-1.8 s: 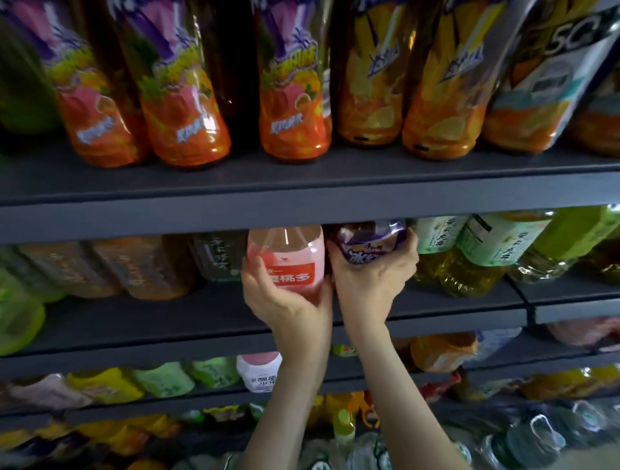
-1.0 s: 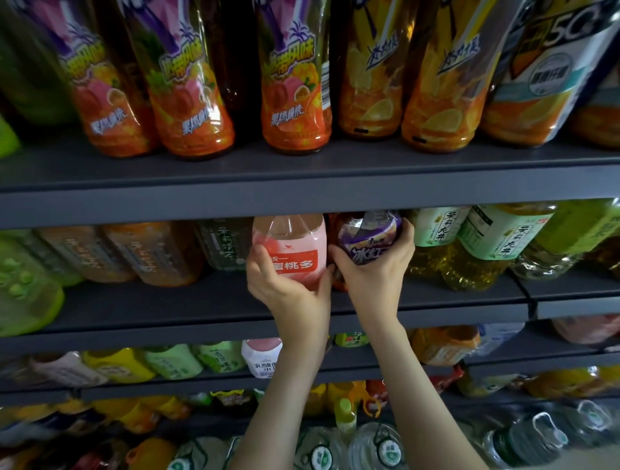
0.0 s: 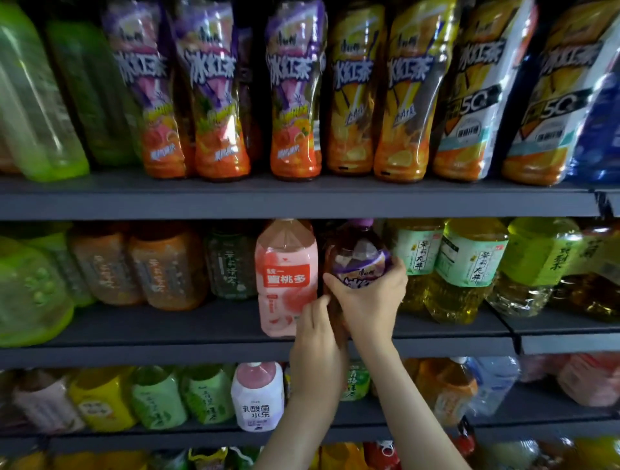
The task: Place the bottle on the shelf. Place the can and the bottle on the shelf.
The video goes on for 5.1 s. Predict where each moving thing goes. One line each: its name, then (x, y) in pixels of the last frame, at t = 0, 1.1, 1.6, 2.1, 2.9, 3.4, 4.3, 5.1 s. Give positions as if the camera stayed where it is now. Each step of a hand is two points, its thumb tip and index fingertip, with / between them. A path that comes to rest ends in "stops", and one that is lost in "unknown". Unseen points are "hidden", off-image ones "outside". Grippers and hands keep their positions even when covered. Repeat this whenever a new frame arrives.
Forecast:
left hand: (341, 326)/(332, 299) outside outside outside unknown
right hand: (324, 277)/(389, 252) outside outside outside outside outside outside outside

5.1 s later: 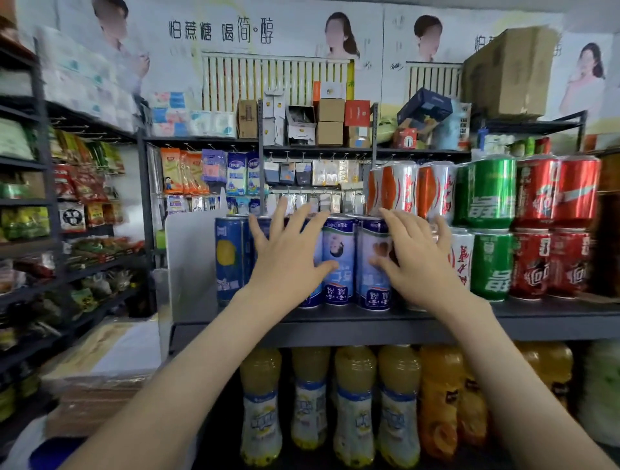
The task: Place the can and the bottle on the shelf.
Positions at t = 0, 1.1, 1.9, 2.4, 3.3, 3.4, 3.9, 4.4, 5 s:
left hand: (338, 254)/(326, 201) (380, 272)/(364, 241) (419, 282)/(398, 245) (419, 286)/(407, 233) outside outside outside outside outside
right hand: (372, 251)/(379, 205) (422, 268)/(444, 219) (422, 276)/(436, 250) (440, 289)/(436, 264) outside outside outside outside outside

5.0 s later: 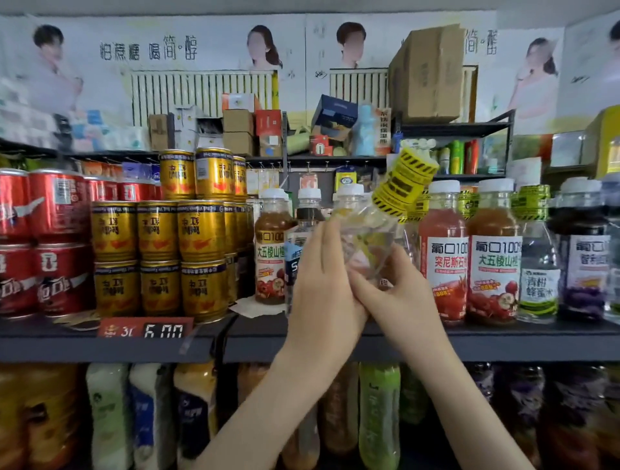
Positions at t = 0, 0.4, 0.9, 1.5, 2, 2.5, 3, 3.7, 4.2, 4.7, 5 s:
clear lemon honey water bottle with yellow neck wrap: (373, 228) (502, 257) (541, 267) outside (582, 273) (614, 270) outside (378, 263) (380, 266) (526, 274) (544, 267)
hawthorn juice bottle with white cap: (494, 254) (494, 254) (494, 254) (494, 254) (494, 254) (503, 251) (552, 249) (233, 258) (264, 251) stops
left hand: (366, 279)/(334, 215) (413, 284)/(416, 232) (448, 260)/(428, 230) (481, 254)/(428, 221) (477, 254)/(416, 232) (529, 238)/(475, 200) (589, 260)/(533, 207) (261, 240)/(212, 218) (286, 242)/(244, 220) (437, 268)/(411, 235) (472, 259)/(426, 222)
right hand: (335, 272)/(354, 245) (451, 276)/(474, 255) (503, 282)/(529, 272) (599, 295)/(603, 278) (567, 284)/(575, 260) (596, 283)/(607, 258) outside (355, 277)/(371, 255) (359, 278)/(375, 261) (509, 286)/(546, 261) (535, 282)/(561, 246)

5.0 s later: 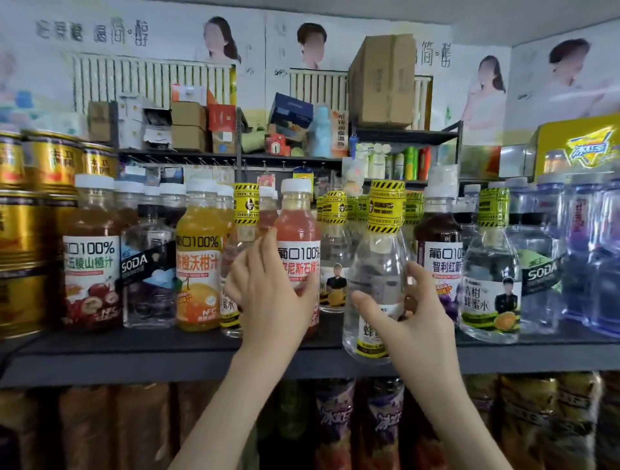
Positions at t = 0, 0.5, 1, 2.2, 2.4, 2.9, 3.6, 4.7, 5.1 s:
clear lemon honey water bottle with yellow neck wrap: (378, 276) (361, 272) (340, 266) stops
clear citrus honey water bottle with green neck wrap: (491, 269) (491, 269) (491, 269) (498, 268) (526, 271) (541, 274) (429, 264) (436, 263) (436, 263)
dark grape juice bottle with white cap: (439, 257) (439, 257) (439, 257) (445, 251) (438, 249) (454, 252) (372, 239) (229, 281) (214, 273)
clear soda bottle with blue and black label: (149, 268) (149, 268) (149, 268) (149, 268) (149, 268) (149, 268) (149, 268) (156, 261) (166, 261)
left hand: (316, 266)/(271, 224) (320, 275)/(279, 218) (315, 280)/(278, 225) (462, 248)/(428, 200) (470, 246)/(422, 200) (476, 263)/(432, 206) (413, 247)/(374, 200) (144, 245)/(114, 209) (173, 246)/(121, 197)
right hand: (356, 292)/(399, 253) (332, 296)/(385, 260) (319, 289)/(366, 258) (468, 283)/(527, 266) (495, 284)/(556, 266) (515, 285)/(568, 266) (414, 278)/(451, 258) (185, 317)/(214, 291) (169, 305)/(194, 285)

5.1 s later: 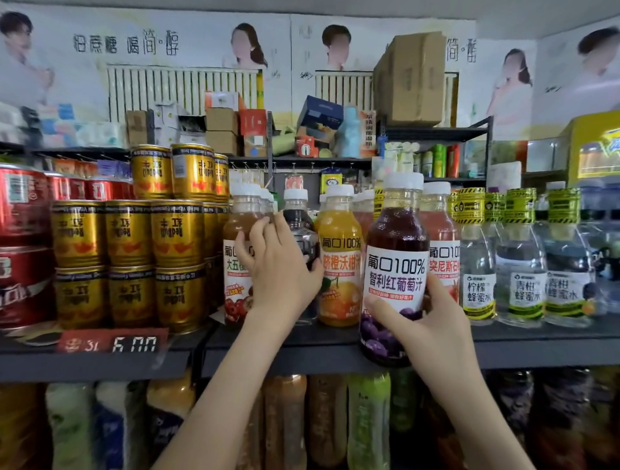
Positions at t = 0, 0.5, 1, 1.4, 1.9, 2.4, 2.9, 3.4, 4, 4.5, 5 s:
dark grape juice bottle with white cap: (395, 271) (390, 270) (304, 261) (293, 255) stops
clear soda bottle with blue and black label: (300, 262) (308, 268) (209, 256) (227, 285) (460, 301) outside outside outside hidden hidden outside
left hand: (321, 247)/(274, 203) (335, 265)/(302, 214) (233, 227)/(188, 204) (241, 256)/(223, 244) (514, 276)/(448, 243) outside (605, 292)/(595, 254) (607, 283)/(585, 253) (362, 286)/(329, 258) (400, 287)/(364, 255) (417, 239)/(371, 200)
right hand: (366, 302)/(389, 283) (362, 298)/(387, 278) (277, 293)/(309, 270) (284, 276)/(309, 252) (453, 330)/(463, 281) outside outside outside (410, 289)/(458, 263) (408, 294)/(458, 274) (418, 268)/(460, 225)

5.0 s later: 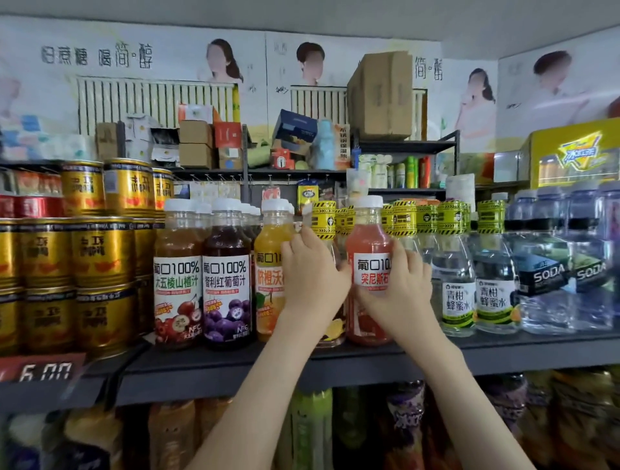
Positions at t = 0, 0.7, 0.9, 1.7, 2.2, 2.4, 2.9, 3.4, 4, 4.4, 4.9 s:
clear lemon honey water bottle with yellow neck wrap: (326, 271) (283, 262) (262, 272) (368, 280) (361, 276) stops
red pomegranate juice bottle with white cap: (369, 271) (352, 271) (327, 272) (318, 266) stops
left hand: (349, 252)/(304, 214) (286, 202)/(288, 209) (266, 210)/(269, 213) (387, 238)/(374, 236) (342, 304)/(334, 257) (347, 317)/(343, 266) (354, 329)/(351, 280) (429, 345)/(423, 303) outside outside outside
right hand: (351, 281)/(393, 238) (332, 267)/(364, 263) (305, 265)/(337, 252) (347, 311)/(381, 270) (350, 305)/(389, 267) (361, 305)/(387, 265) (361, 307)/(387, 264) (445, 327)/(451, 299) outside outside outside

